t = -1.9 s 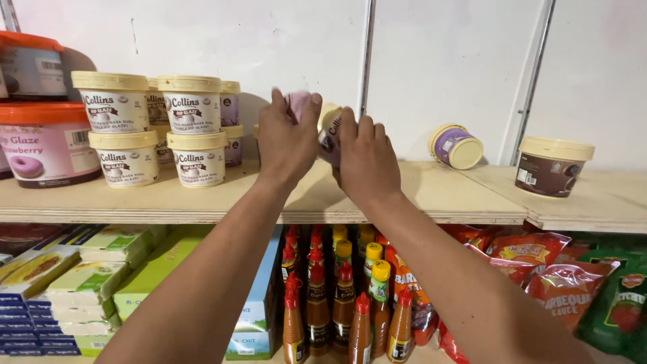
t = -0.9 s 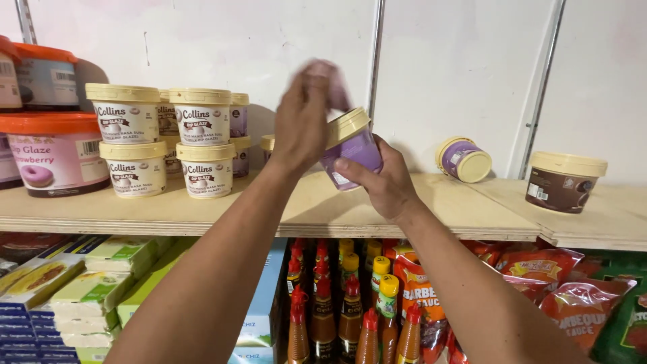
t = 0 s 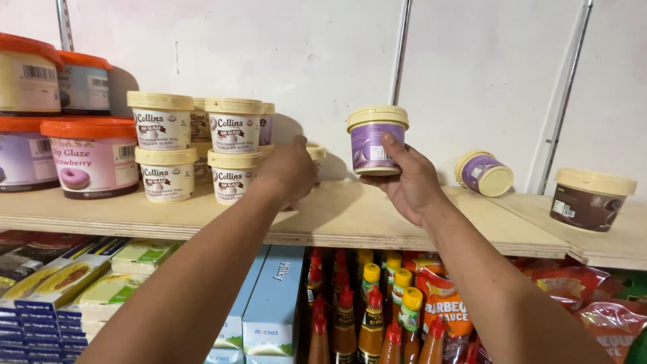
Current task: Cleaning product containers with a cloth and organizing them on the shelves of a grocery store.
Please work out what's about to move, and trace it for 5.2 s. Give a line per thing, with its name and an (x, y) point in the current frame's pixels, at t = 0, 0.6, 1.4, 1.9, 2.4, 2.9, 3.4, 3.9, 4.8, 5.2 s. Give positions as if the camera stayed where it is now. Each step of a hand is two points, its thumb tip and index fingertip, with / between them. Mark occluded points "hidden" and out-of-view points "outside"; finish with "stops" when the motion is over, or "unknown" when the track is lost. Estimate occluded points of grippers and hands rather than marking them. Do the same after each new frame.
pink cleaning cloth: (331, 164) (303, 195) (305, 194) (308, 193) (310, 192) (311, 192) (307, 194) stops
purple Collins glaze tub: (377, 141) (330, 113) (304, 125) (306, 126) stops
left hand: (312, 169)/(302, 149) (324, 174)/(313, 172) (323, 182)/(310, 187) (325, 183)/(308, 185) (323, 185)/(307, 187) (325, 185)/(305, 182) (323, 188)/(307, 189) stops
right hand: (388, 134)/(371, 137) (327, 106)/(360, 89) (307, 122)/(328, 108) (312, 118)/(316, 104) (310, 115)/(326, 81) (299, 115)/(334, 85) (297, 132)/(325, 97) (300, 135)/(332, 97) (301, 127)/(328, 103) (301, 129)/(330, 103)

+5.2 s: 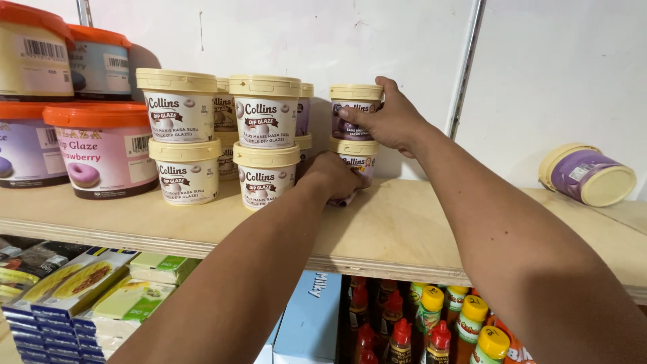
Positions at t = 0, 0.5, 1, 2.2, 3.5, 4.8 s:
pink cleaning cloth: (346, 196) (364, 178) (390, 151) (452, 122) (335, 150) (369, 134)
purple Collins glaze tub: (586, 175) (586, 175) (474, 166) (498, 185) (372, 197) (408, 172)
left hand: (369, 187)/(348, 186) (346, 192)/(340, 197) (375, 131)/(384, 152) (450, 97)/(482, 83) (362, 176)/(343, 146) (381, 131)/(385, 145)
right hand: (341, 114)/(378, 80) (535, 180)/(584, 116) (480, 196)/(480, 145) (498, 172)/(463, 172) (402, 185)/(393, 160) (378, 213)/(440, 117)

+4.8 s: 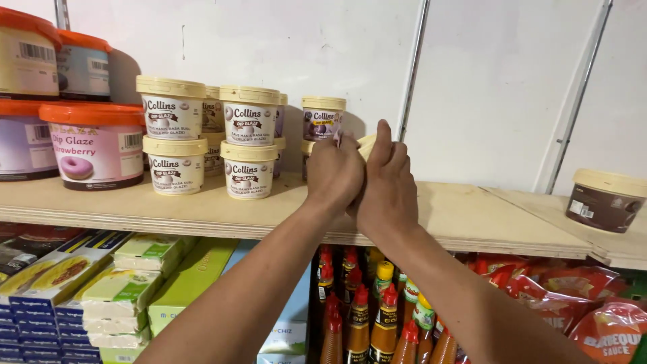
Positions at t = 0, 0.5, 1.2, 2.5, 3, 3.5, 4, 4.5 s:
pink cleaning cloth: (339, 135) (363, 104) (391, 143) (295, 233) (296, 225) stops
purple Collins glaze tub: (366, 157) (367, 174) hidden (339, 184) (328, 174) (320, 172) stops
left hand: (348, 133)/(350, 144) (373, 106)/(372, 134) (374, 131)/(366, 128) (335, 222)/(306, 194) (322, 205)/(306, 197) (312, 207)/(304, 202) (312, 206)/(299, 204) (315, 207)/(304, 197)
right hand: (346, 193)/(387, 123) (342, 190)/(392, 127) (337, 201)/(374, 138) (345, 183)/(354, 143) (328, 201)/(363, 151) (326, 199)/(337, 168) (325, 198)/(331, 182) (325, 199)/(334, 183)

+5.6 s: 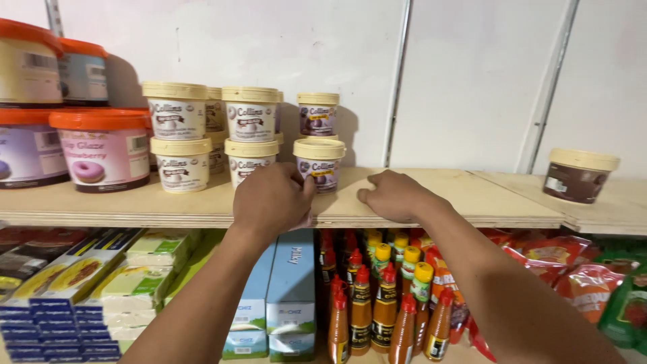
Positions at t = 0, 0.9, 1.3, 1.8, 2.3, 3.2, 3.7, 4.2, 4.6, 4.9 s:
pink cleaning cloth: (305, 216) (442, 195) (500, 185) (432, 210) (394, 195) (322, 166) (311, 178) (312, 203) stops
brown Collins glaze tub: (578, 175) (571, 171) (546, 164) (509, 143) (418, 114) (363, 96) (325, 118) (327, 115) stops
left hand: (311, 181)/(299, 189) (428, 198)/(416, 195) (515, 183)/(497, 207) (469, 173)/(443, 164) (415, 158)/(372, 136) (344, 133)/(314, 126) (333, 178)/(301, 154) (330, 181)/(307, 167) (328, 181)/(308, 172) (330, 178)/(308, 176)
right hand: (365, 193)/(378, 183) (541, 180)/(590, 155) (521, 172)/(565, 144) (511, 150)/(496, 123) (395, 126)/(385, 112) (348, 102)/(346, 98) (330, 123)/(327, 120) (323, 132)/(324, 123) (322, 134)/(323, 129) (321, 137)/(326, 134)

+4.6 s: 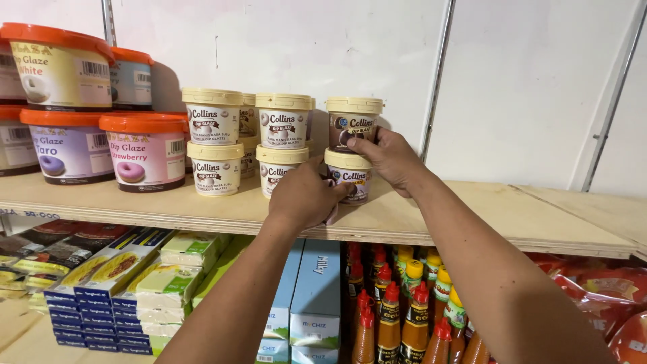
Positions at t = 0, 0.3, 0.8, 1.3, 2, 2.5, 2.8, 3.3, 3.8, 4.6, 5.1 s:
pink cleaning cloth: (332, 209) (333, 209) (334, 195) (371, 201) (420, 210) (400, 184) (470, 184) (509, 163) (555, 137) (573, 199) outside
left hand: (351, 190)/(332, 179) (353, 187)/(332, 183) (334, 153)/(327, 161) (360, 128)/(358, 127) (398, 159)/(378, 147) (398, 168)/(382, 155) (399, 170)/(380, 157) (402, 172)/(382, 160) (396, 173)/(377, 160) (377, 167)/(364, 166) (375, 172)/(366, 176)
right hand: (348, 142)/(350, 137) (347, 145)/(353, 142) (374, 153)/(414, 139) (380, 223)/(389, 242) (428, 214)/(409, 200) (402, 192)/(398, 196) (496, 198)/(497, 199) (395, 206)/(388, 204) (495, 151)/(497, 153) (640, 193)/(625, 189) outside

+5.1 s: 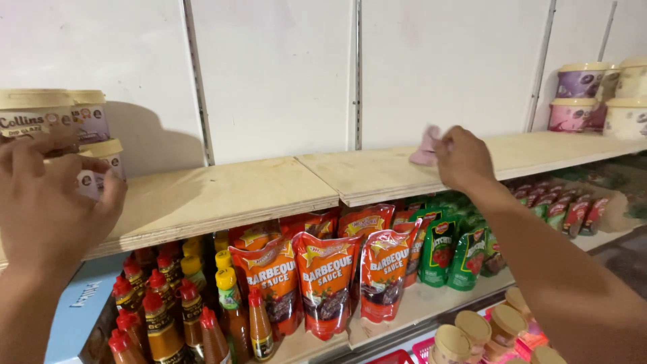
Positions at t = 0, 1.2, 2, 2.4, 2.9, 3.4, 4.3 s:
pink cleaning cloth: (428, 148) (456, 201) (485, 327) (516, 337) outside outside (544, 317)
stack of cream-lidded tubs: hidden outside outside outside outside outside (497, 309)
stack of cream-lidded tubs: hidden (517, 354) (517, 354) (517, 354) (495, 355) (490, 348) (524, 295)
left hand: (111, 174)/(102, 181) (464, 249)/(449, 221) outside/(478, 342) outside/(472, 353) outside/(455, 359) outside/(449, 356) (521, 333)/(492, 305)
right hand: (437, 143)/(444, 145) (473, 218)/(494, 226) (499, 334)/(489, 322) (515, 363)/(521, 326) outside outside/(484, 361) (516, 323)/(517, 306)

